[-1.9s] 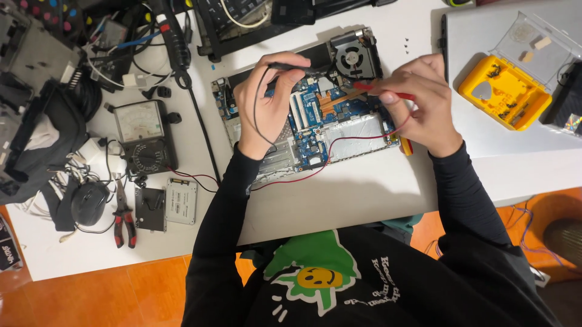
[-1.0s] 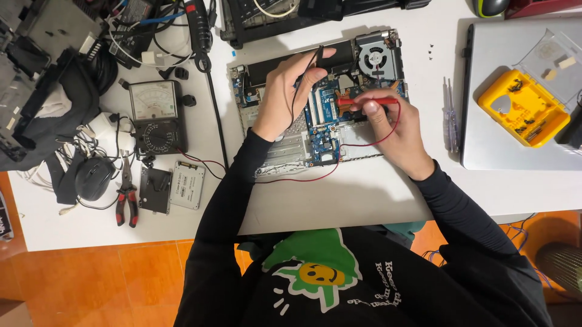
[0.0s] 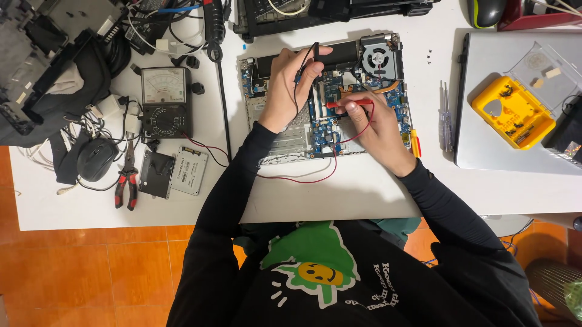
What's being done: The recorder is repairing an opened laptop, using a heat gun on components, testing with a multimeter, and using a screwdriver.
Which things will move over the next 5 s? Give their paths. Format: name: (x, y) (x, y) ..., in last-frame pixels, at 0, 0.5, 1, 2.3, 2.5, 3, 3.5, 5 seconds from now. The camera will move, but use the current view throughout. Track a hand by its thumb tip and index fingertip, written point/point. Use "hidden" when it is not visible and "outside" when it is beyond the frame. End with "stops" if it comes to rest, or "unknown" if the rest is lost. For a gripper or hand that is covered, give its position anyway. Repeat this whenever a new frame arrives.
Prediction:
red multimeter probe: (348, 104) (346, 102) (345, 105) (348, 112) (350, 111) (350, 105) (361, 85) (143, 98)
black multimeter probe: (316, 56) (325, 57) (326, 59) (330, 56) (331, 55) (327, 57) hidden (135, 126)
left hand: (321, 65)/(326, 50) (334, 69)/(338, 45) (334, 69)/(340, 45) (331, 68)/(336, 42) (331, 70)/(333, 44) (331, 68)/(337, 44) (324, 105)/(329, 93) (111, 168)/(110, 124)
right hand: (348, 106)/(343, 103) (350, 100)/(344, 98) (348, 105)/(343, 105) (341, 115)/(339, 113) (341, 115)/(340, 113) (348, 107)/(343, 101) (359, 119)/(358, 95) (421, 172)/(413, 152)

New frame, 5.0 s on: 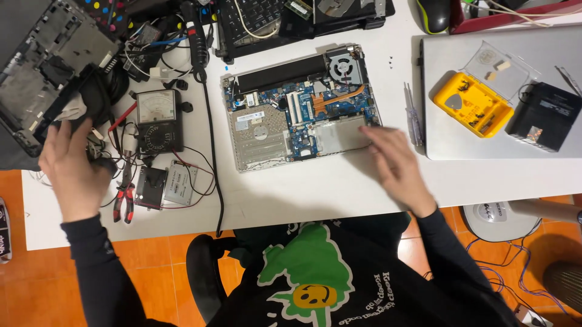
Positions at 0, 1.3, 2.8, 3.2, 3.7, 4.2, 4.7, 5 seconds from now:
tiny dark screw: (368, 46) (368, 46) (368, 46) (368, 46) (350, 70) (332, 94) (314, 120) (312, 121)
left hand: (92, 165)/(92, 124) (211, 74)/(224, 59) (263, 74)/(265, 57) (260, 75)/(260, 50) (258, 77)/(257, 52) (264, 77)/(262, 67) (311, 127)/(310, 121) (312, 129)/(308, 122)
right hand: (374, 149)/(362, 129) (402, 45)/(390, 53) (423, 43)/(420, 39) (417, 38)/(412, 34) (403, 51)/(411, 49) (394, 46)/(398, 48) (320, 126)/(320, 117) (318, 129)/(318, 117)

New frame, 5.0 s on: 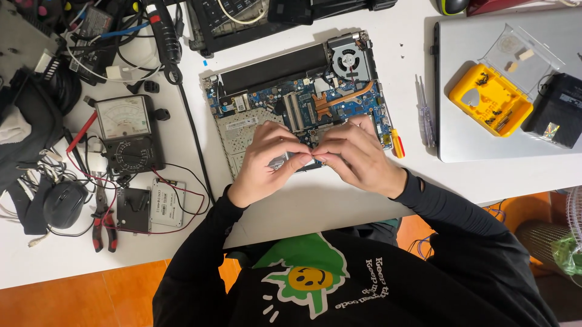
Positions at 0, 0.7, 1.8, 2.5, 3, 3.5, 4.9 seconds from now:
yellow and red screwdriver: (397, 142) (397, 142) (397, 142) (446, 121) (421, 40) (355, 64) (311, 88)
tiny dark screw: (311, 153) (304, 155) (252, 90) (258, 91) (262, 91) (257, 101) (257, 94)
left hand: (310, 159)/(305, 152) (304, 160)/(298, 152) (247, 94)/(248, 92) (263, 96)/(262, 93) (255, 102)/(254, 97) (249, 108)/(246, 105) (255, 100)/(251, 99)
right hand: (317, 159)/(319, 148) (317, 169)/(307, 160) (444, 150)/(453, 144) (456, 139)/(463, 135) (459, 62)/(471, 21) (383, 77)/(387, 45) (320, 87)/(314, 62)

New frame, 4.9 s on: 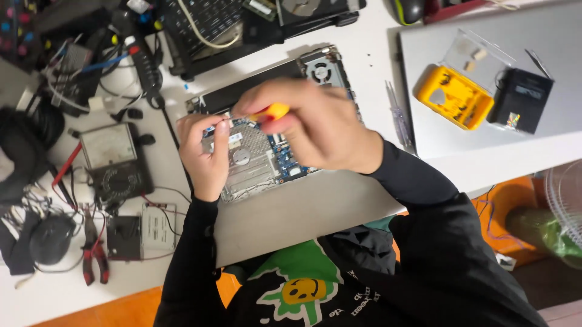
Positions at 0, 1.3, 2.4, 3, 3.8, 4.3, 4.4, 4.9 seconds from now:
yellow and red screwdriver: (268, 113) (222, 81) (217, 85) (221, 83) (224, 90) (222, 89) (222, 85) (226, 94)
left hand: (226, 124)/(222, 123) (241, 123)/(235, 117) (240, 125)/(238, 117) (243, 127)/(232, 112) (242, 129)/(231, 113) stops
right hand: (271, 114)/(263, 92) (221, 93)/(213, 66) (213, 96)/(208, 72) (216, 96)/(208, 68) (216, 105)/(205, 73) (220, 101)/(203, 79) (222, 94)/(203, 76) (215, 102)/(202, 82)

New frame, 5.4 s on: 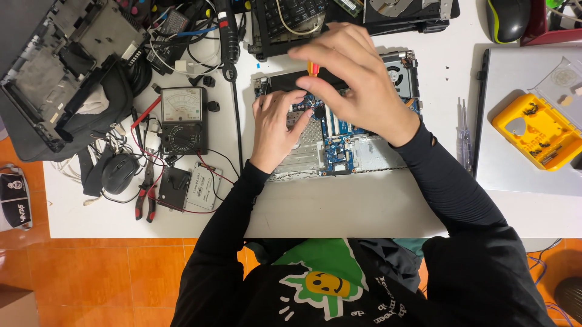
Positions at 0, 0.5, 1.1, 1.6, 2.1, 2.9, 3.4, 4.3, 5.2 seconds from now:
yellow and red screwdriver: (313, 72) (310, 71) (308, 74) (306, 76) (305, 76) (306, 71) (308, 70) (344, 42) outside
left hand: (310, 112)/(302, 93) (311, 111)/(303, 92) (310, 110)/(301, 91) (309, 110)/(301, 89) (309, 110)/(301, 90) (309, 110)/(301, 90) (309, 109)/(301, 89) (312, 109)/(300, 87) (319, 120)/(311, 87)
right hand: (301, 83)/(299, 56) (305, 79)/(293, 55) (301, 86)/(291, 61) (304, 83)/(298, 66) (303, 84)/(295, 65) (302, 85)/(301, 62) (301, 84)/(302, 62) (336, 61)/(334, 39) outside

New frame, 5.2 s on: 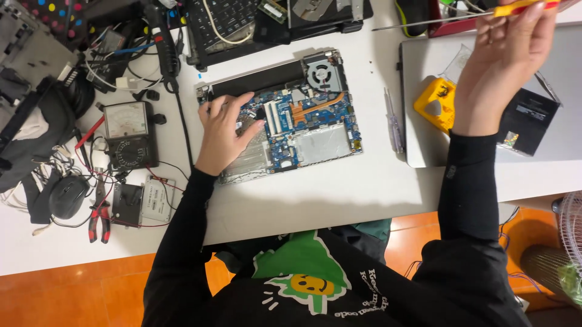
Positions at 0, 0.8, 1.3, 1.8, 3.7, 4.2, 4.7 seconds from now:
yellow and red screwdriver: (505, 11) (510, 17) (519, 14) outside outside outside outside
tiny dark screw: (370, 63) hidden hidden hidden hidden (239, 9) hidden
left hand: (262, 124)/(249, 96) (360, 68)/(357, 65) (363, 65)/(363, 64) (261, 20)/(259, 16) (234, 18)/(256, 17) (235, 18)/(256, 11) (224, 15)/(249, 4)
right hand: (534, 16)/(512, 21) (541, 21)/(523, 19) (549, 16)/(541, 3) outside outside unknown

